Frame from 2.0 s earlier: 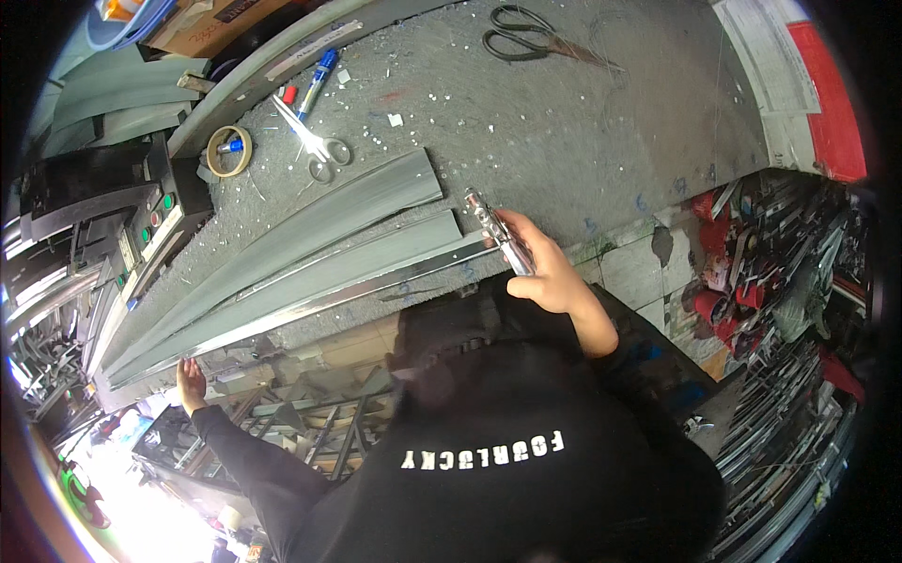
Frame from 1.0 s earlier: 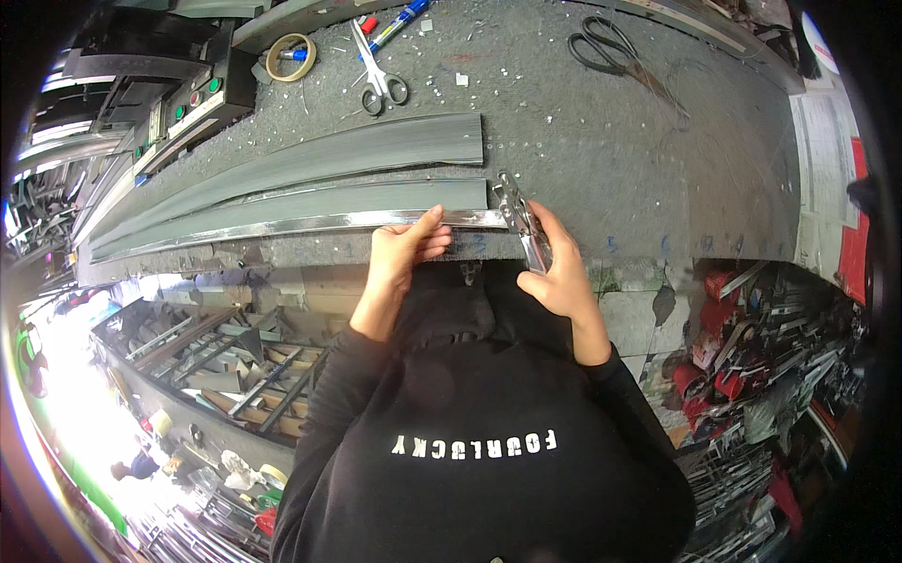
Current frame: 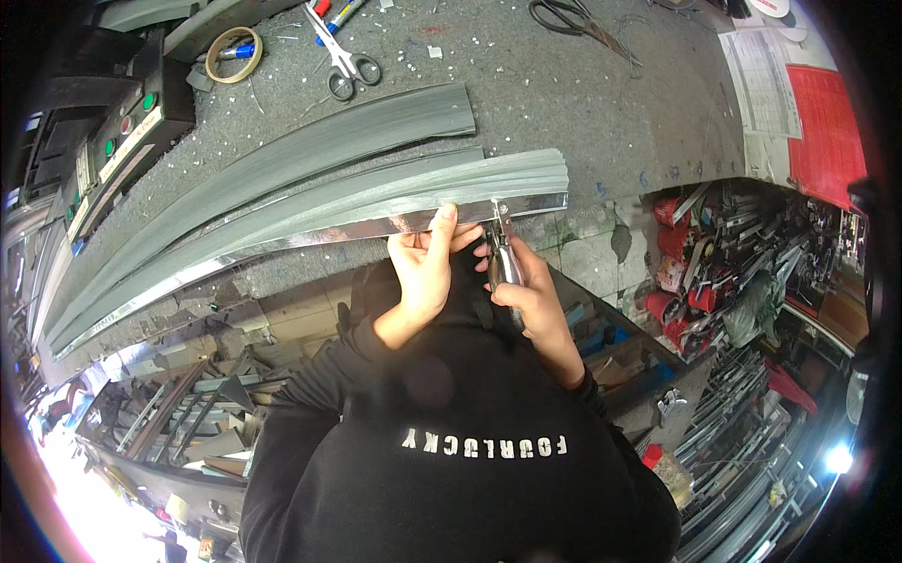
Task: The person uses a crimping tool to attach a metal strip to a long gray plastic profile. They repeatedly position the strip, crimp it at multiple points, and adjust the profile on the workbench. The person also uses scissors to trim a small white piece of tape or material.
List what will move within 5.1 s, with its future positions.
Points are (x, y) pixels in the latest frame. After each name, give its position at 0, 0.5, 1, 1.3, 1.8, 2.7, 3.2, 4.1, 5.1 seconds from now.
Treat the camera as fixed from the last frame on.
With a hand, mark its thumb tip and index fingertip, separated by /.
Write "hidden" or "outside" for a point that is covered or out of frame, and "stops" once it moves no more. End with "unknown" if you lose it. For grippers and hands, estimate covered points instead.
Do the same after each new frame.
metal crimping pliers: (505, 253) (493, 239) (487, 245) (494, 247) (494, 244) (497, 246) (493, 244) (530, 259) (365, 26)
long gray profile with chrome strip: (275, 232) (279, 227) (272, 230) (275, 227) (276, 232) (281, 233) (285, 235) (266, 235) (215, 289)
left hand: (447, 208)/(453, 215) (446, 209)/(447, 206) (468, 210)/(461, 201) (464, 206)/(459, 194) (467, 215)/(463, 203) (463, 213)/(464, 204) (466, 213)/(466, 208) (460, 195)/(459, 192) (334, 221)/(373, 227)
right hand: (494, 291)/(484, 238) (476, 268)/(477, 255) (472, 285)/(466, 254) (480, 287)/(477, 244) (475, 280)/(482, 254) (478, 280)/(484, 245) (476, 281)/(483, 250) (544, 296)/(546, 243) (418, 218)/(403, 195)

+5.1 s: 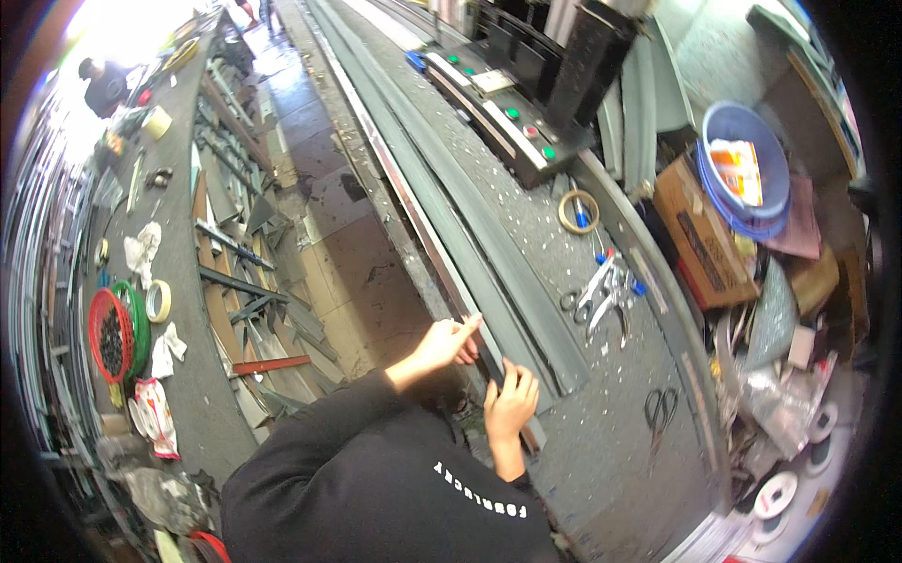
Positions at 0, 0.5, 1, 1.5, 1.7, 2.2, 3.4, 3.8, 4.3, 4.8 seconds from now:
long gray profile with chrome strip: (416, 225) (399, 197) (387, 148) (369, 120) (348, 123) (356, 105) stops
long gray profile with chrome strip: (440, 218) (440, 218) (440, 218) (440, 218) (440, 218) (396, 176) stops
long gray profile with chrome strip: (462, 208) (462, 208) (462, 208) (462, 208) (462, 208) (462, 208) (442, 177) (439, 172) stops
left hand: (478, 319)/(472, 347) (421, 220)/(419, 235) (384, 183)/(391, 185) (354, 110)/(368, 92) (338, 117)/(356, 103) (347, 114)/(357, 100) (356, 116)/(374, 96) stops
right hand: (492, 378)/(507, 363) (494, 386)/(506, 384) (463, 275)/(479, 275) (449, 265)/(470, 270) (417, 166)/(434, 171) (400, 152)/(422, 155) (428, 136)/(439, 143) (430, 139)/(440, 149) stops

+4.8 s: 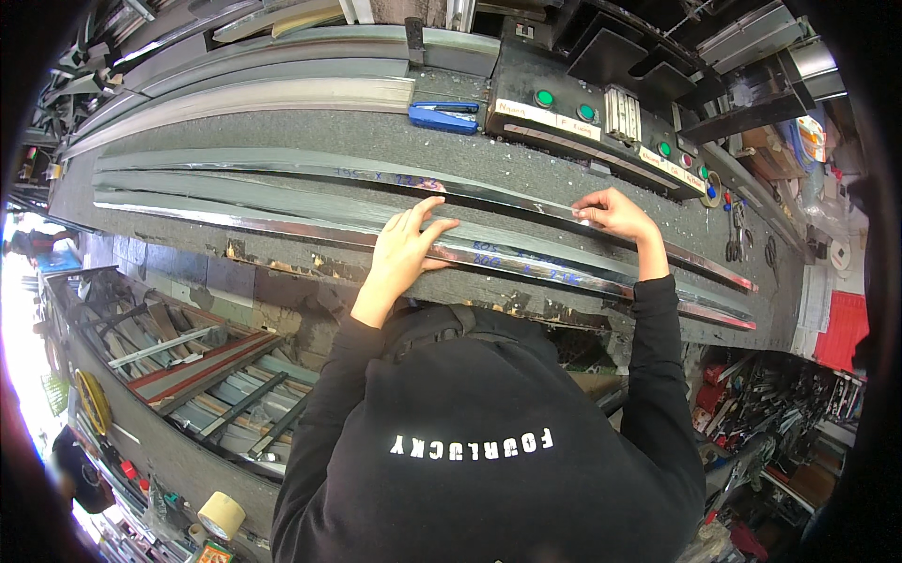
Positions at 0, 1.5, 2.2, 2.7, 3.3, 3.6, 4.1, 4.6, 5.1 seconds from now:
long gray profile with chrome strip: (450, 238) (453, 240) (452, 238) (451, 240) (451, 241) (451, 241) (450, 241) (445, 242) (362, 216)
long gray profile with chrome strip: (454, 186) (455, 184) (453, 184) (451, 184) (451, 184) (452, 184) (452, 184) (442, 182) (365, 181)
left hand: (443, 265)/(456, 222) (439, 266)/(454, 222) (440, 267)/(454, 222) (439, 267)/(453, 222) (438, 268)/(454, 223) (437, 267)/(454, 222) (438, 268)/(453, 222) (449, 274)/(457, 221) (468, 273)/(463, 214)

